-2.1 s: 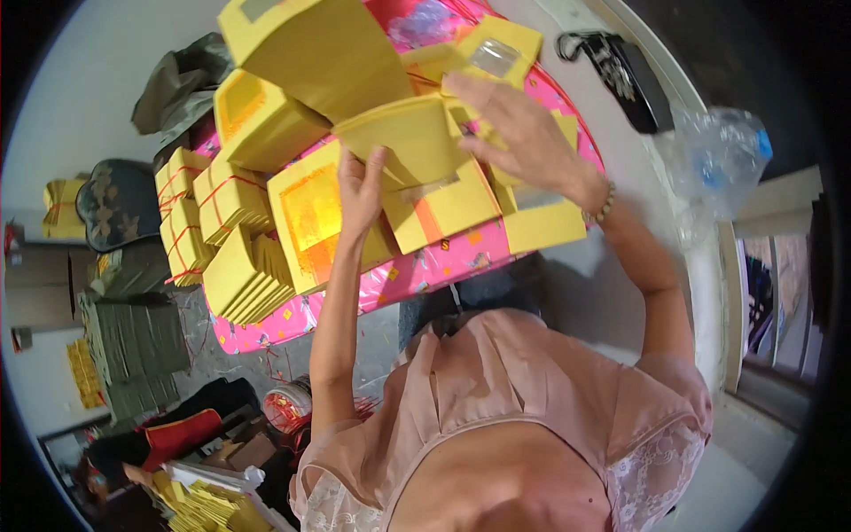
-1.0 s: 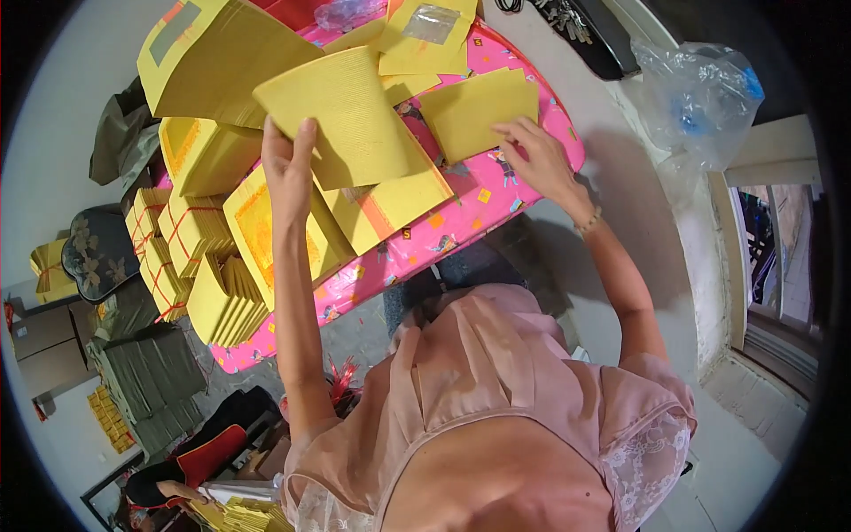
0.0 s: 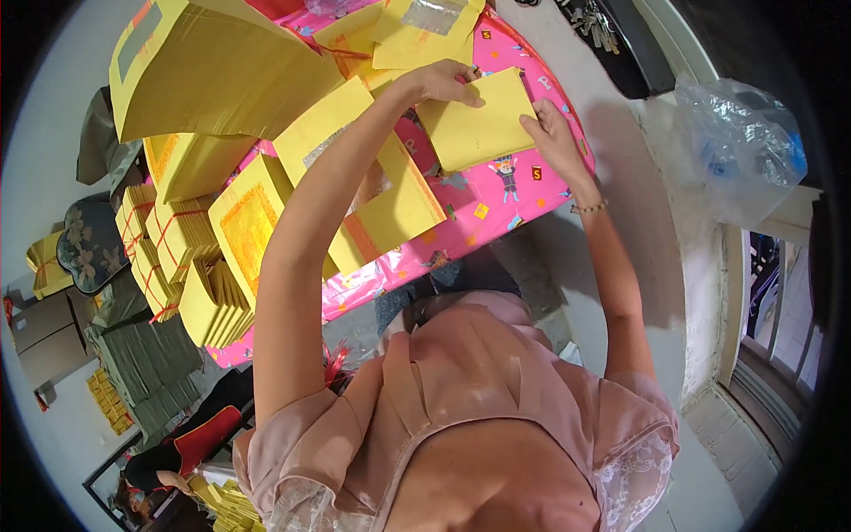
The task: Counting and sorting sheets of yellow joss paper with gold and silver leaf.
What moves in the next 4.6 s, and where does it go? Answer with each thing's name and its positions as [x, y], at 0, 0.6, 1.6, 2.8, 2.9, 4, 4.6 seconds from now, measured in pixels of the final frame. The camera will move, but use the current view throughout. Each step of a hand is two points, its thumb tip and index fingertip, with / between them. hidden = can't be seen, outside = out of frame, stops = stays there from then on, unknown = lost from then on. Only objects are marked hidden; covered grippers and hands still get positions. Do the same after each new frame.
batch of yellow silver-leaf joss paper: [362, 170] [362, 170] [362, 170] [362, 170] [362, 170] [346, 175] [346, 176]
left hand: [485, 109]/[478, 91] [486, 111]/[474, 90] [485, 108]/[477, 89] [380, 216]/[367, 191] [378, 228]/[364, 202] [372, 250]/[360, 234] [365, 243]/[360, 238]
right hand: [519, 116]/[521, 116] [503, 124]/[515, 96] [485, 137]/[503, 101] [448, 193]/[433, 156] [443, 212]/[423, 179] [422, 204]/[423, 198] [420, 207]/[424, 200]

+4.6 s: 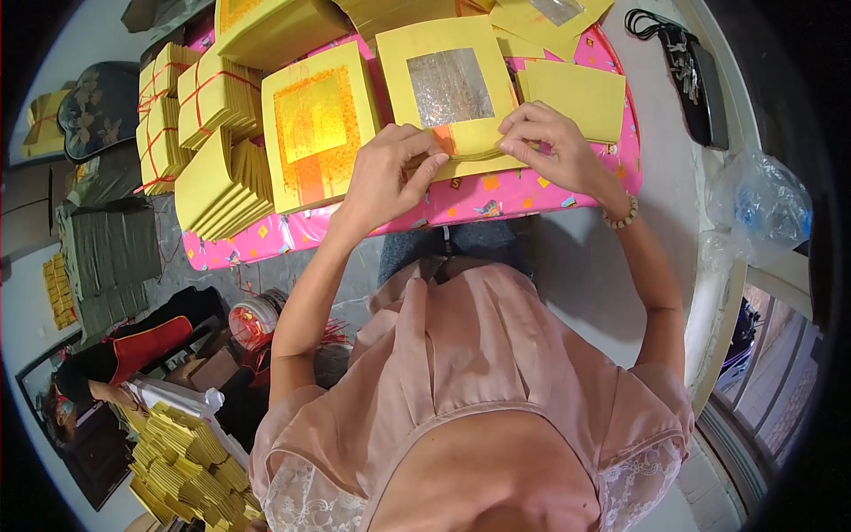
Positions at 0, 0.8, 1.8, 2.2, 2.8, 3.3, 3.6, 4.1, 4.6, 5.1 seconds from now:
batch of yellow silver-leaf joss paper: [449, 90] [447, 81] [446, 54] [445, 56] [438, 48] [439, 50] [440, 51] [441, 42] [508, 38] [561, 98]
left hand: [441, 161]/[434, 156] [435, 138]/[432, 133] [480, 119]/[469, 54] [480, 115]/[466, 55] [477, 114]/[459, 60] [483, 122]/[463, 56] [475, 127]/[458, 60] [458, 100]/[452, 50] [492, 76]/[526, 37] [529, 126]/[549, 113]
right hand: [507, 148]/[509, 145] [508, 145]/[506, 116] [449, 37]/[451, 11] [444, 43]/[445, 25] [480, 103]/[472, 62] [487, 123]/[476, 68] [481, 127]/[468, 69] [474, 85]/[468, 61] [567, 52]/[563, 40] [587, 112]/[589, 104]

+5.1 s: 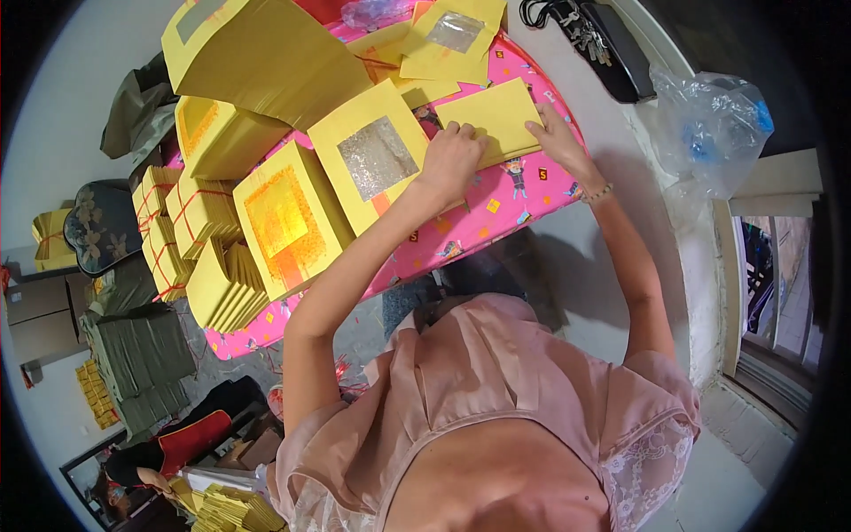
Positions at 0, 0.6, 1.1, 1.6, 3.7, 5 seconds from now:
batch of yellow silver-leaf joss paper: [379, 158] [379, 158] [379, 158] [379, 158] [353, 162] [360, 126]
left hand: [468, 160]/[483, 140] [476, 164]/[480, 147] [476, 158]/[481, 147] [402, 210]/[395, 190] [384, 214]/[380, 203] unknown
right hand: [522, 122]/[523, 113] [525, 130]/[528, 117] [501, 140]/[501, 106] [470, 171]/[456, 136] [439, 197]/[433, 180] [364, 109]/[363, 99]

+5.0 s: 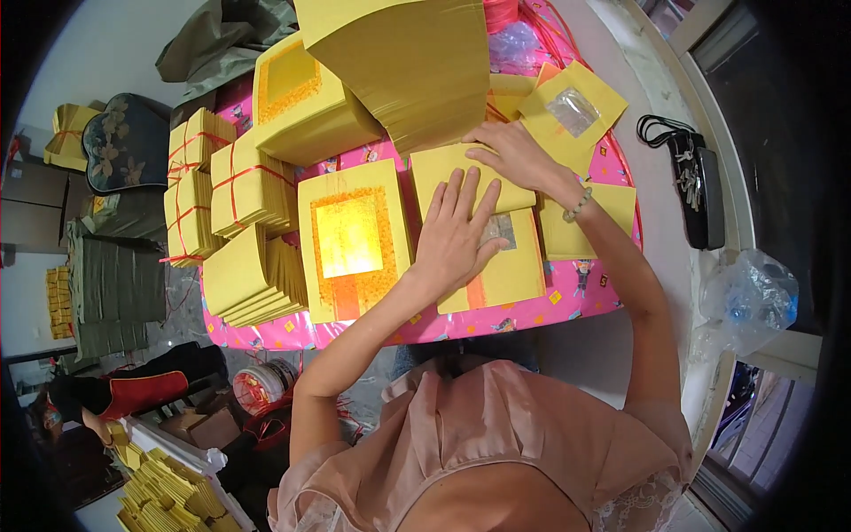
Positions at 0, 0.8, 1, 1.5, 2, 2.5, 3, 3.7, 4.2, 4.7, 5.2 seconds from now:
batch of yellow silver-leaf joss paper: [473, 178] [469, 173] [470, 170] [472, 169] [476, 170] [497, 151] [591, 209] [580, 218] [583, 224] [590, 220] [590, 220]
batch of yellow joss paper with torn silver leaf: [505, 259] [505, 259] [505, 259] [505, 259] [505, 259] [505, 259] [505, 259] [505, 259] [505, 259] [505, 259] [478, 226]
right hand: [470, 155]/[469, 142] [499, 244]/[499, 192] [490, 261]/[499, 196] [472, 261]/[488, 194] [481, 198]/[489, 193] [531, 168]/[547, 143] [610, 217]/[603, 210] [602, 224]/[605, 222] [600, 225]/[617, 203] [589, 229]/[591, 199] [520, 297]/[513, 271]

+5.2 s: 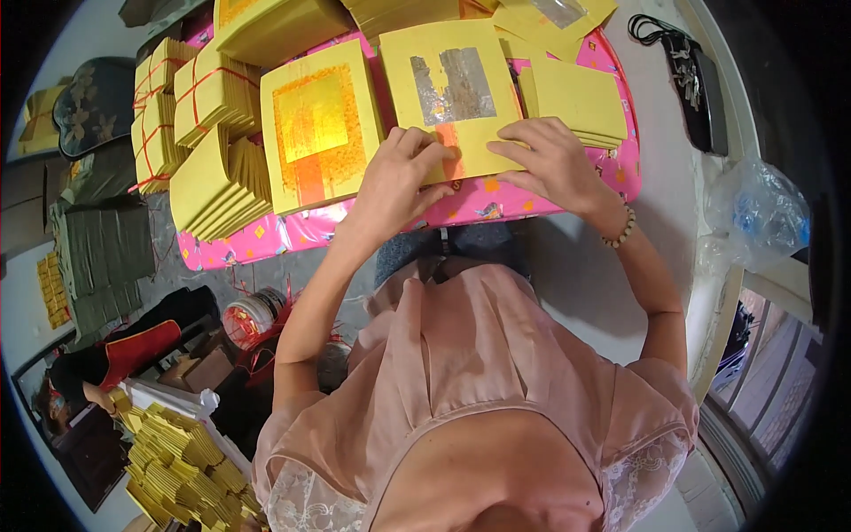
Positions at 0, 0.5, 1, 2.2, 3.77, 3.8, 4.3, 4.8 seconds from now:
batch of yellow joss paper with torn silver leaf: [452, 93] [450, 91] [451, 90] [448, 68] [438, 47] [439, 46] [441, 47] [443, 37]
left hand: [448, 191]/[451, 154] [441, 174]/[440, 161] [442, 169]/[438, 158] [435, 134]/[440, 111] [477, 124]/[464, 60] [477, 126]/[463, 60] [454, 104]/[459, 57] [423, 66]/[449, 30]
right hand: [506, 177]/[495, 147] [508, 153]/[506, 146] [505, 150]/[506, 143] [502, 114]/[496, 92] [477, 117]/[475, 65] [476, 119]/[475, 66] [475, 112]/[470, 66] [480, 66]/[479, 34]

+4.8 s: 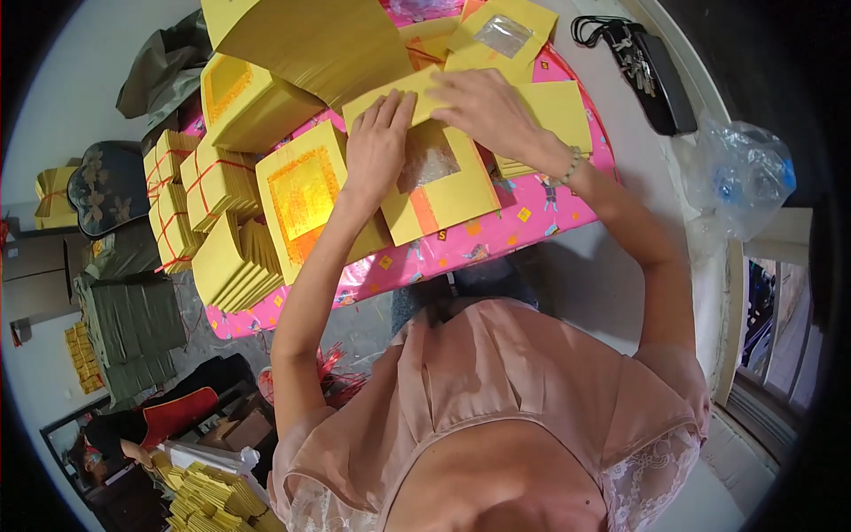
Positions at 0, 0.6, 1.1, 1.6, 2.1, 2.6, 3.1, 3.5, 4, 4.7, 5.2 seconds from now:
batch of yellow joss paper with torn silver leaf: [402, 102] [541, 117] [534, 126] [529, 129] [536, 118] stops
batch of yellow silver-leaf joss paper: [435, 176] [435, 176] [435, 176] [435, 176] [435, 176] [408, 164] [407, 163] [406, 159] [384, 122] [394, 109] [396, 109]
left hand: [393, 131]/[408, 93] [525, 152]/[546, 121] [517, 169]/[526, 136] [521, 159]/[532, 128] [432, 228]/[424, 195] [429, 234]/[422, 209] [423, 225]/[421, 217] [423, 217]/[419, 212] [425, 185]/[425, 149] [453, 169]/[427, 114] [454, 169]/[428, 115]
right hand: [441, 120]/[434, 91] [572, 125]/[574, 104] [564, 139]/[571, 113] [550, 141]/[553, 117] [501, 193]/[490, 165] [486, 205]/[484, 194] [481, 195]/[485, 191] [482, 205]/[481, 195] [444, 111]/[437, 95] [417, 93]/[411, 77] [415, 97]/[408, 86]

